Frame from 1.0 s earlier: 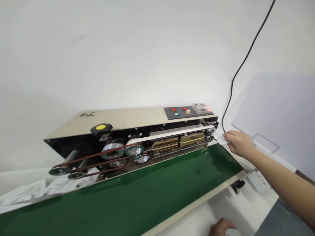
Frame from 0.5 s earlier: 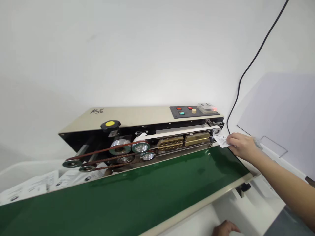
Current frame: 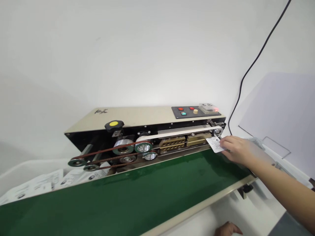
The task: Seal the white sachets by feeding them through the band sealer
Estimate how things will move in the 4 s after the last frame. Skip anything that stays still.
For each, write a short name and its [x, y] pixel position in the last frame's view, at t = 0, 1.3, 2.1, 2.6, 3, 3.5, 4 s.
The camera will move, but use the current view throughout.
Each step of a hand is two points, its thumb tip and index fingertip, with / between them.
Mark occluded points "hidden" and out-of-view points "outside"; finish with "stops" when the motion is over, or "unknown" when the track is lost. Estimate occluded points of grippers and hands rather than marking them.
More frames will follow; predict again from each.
white sachet: [215, 144] [116, 171] stops
white sachet: hidden outside outside outside [239, 184] [230, 138] [225, 139]
white sachet: hidden hidden outside outside outside [233, 227] [233, 228]
left hand: outside outside/[236, 229] outside/[240, 225] outside/[237, 227] outside/[231, 221] outside/[231, 219] outside/[233, 221]
right hand: [222, 147]/[223, 149] outside/[242, 232] [249, 228]/outside [254, 231]/outside unknown

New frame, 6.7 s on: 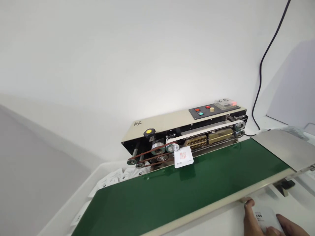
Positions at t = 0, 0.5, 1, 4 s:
white sachet: hidden hidden [272, 228] [223, 141]

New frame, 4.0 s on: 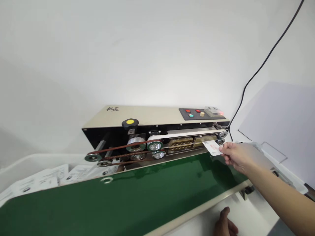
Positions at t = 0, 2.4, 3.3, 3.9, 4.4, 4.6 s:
right hand: [218, 147]/[225, 149] [270, 148]/[271, 151] [273, 169]/[277, 165] [264, 177]/[265, 170] [266, 171]/[269, 171] [268, 172]/[271, 172]

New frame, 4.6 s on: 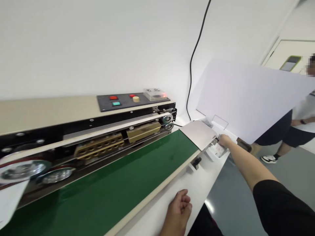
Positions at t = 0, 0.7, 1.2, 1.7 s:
small stack of white sachets: hidden [205, 190] [188, 195] [186, 201]
left hand: [191, 202]/[187, 191] [187, 202]/[189, 190] [184, 193]/[188, 189] [181, 190]/[184, 189]
right hand: [217, 139]/[219, 138] [206, 186]/[208, 163] [188, 202]/[192, 182] [187, 199]/[191, 192]

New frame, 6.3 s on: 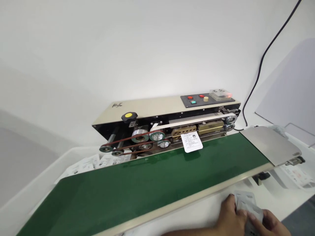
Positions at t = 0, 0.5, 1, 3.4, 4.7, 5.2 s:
white sachet: hidden hidden [270, 212] [275, 175] [234, 130] [224, 133]
left hand: [249, 212]/[246, 205] [247, 210]/[249, 206] [248, 205]/[249, 204] stops

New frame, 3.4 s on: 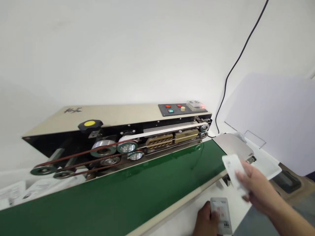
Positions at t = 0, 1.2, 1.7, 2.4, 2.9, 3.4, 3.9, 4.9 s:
white sachet: [236, 174] [207, 137] [198, 141] stops
white sachet: [221, 215] [221, 209] [222, 211] [220, 212] [227, 212] [228, 220] [255, 197] [212, 133]
left hand: [220, 209]/[218, 208] [219, 212]/[220, 209] [220, 210]/[220, 207] [218, 208]/[221, 210] [224, 208]/[221, 210] [224, 215]/[224, 213] [225, 212]/[222, 215] [223, 209]/[220, 213]
right hand: [232, 174]/[223, 165] [210, 137]/[211, 138] [213, 143]/[215, 140] [219, 214]/[220, 217] [225, 210]/[227, 220] [227, 210]/[224, 204] [259, 186]/[264, 192] [217, 138]/[217, 141]

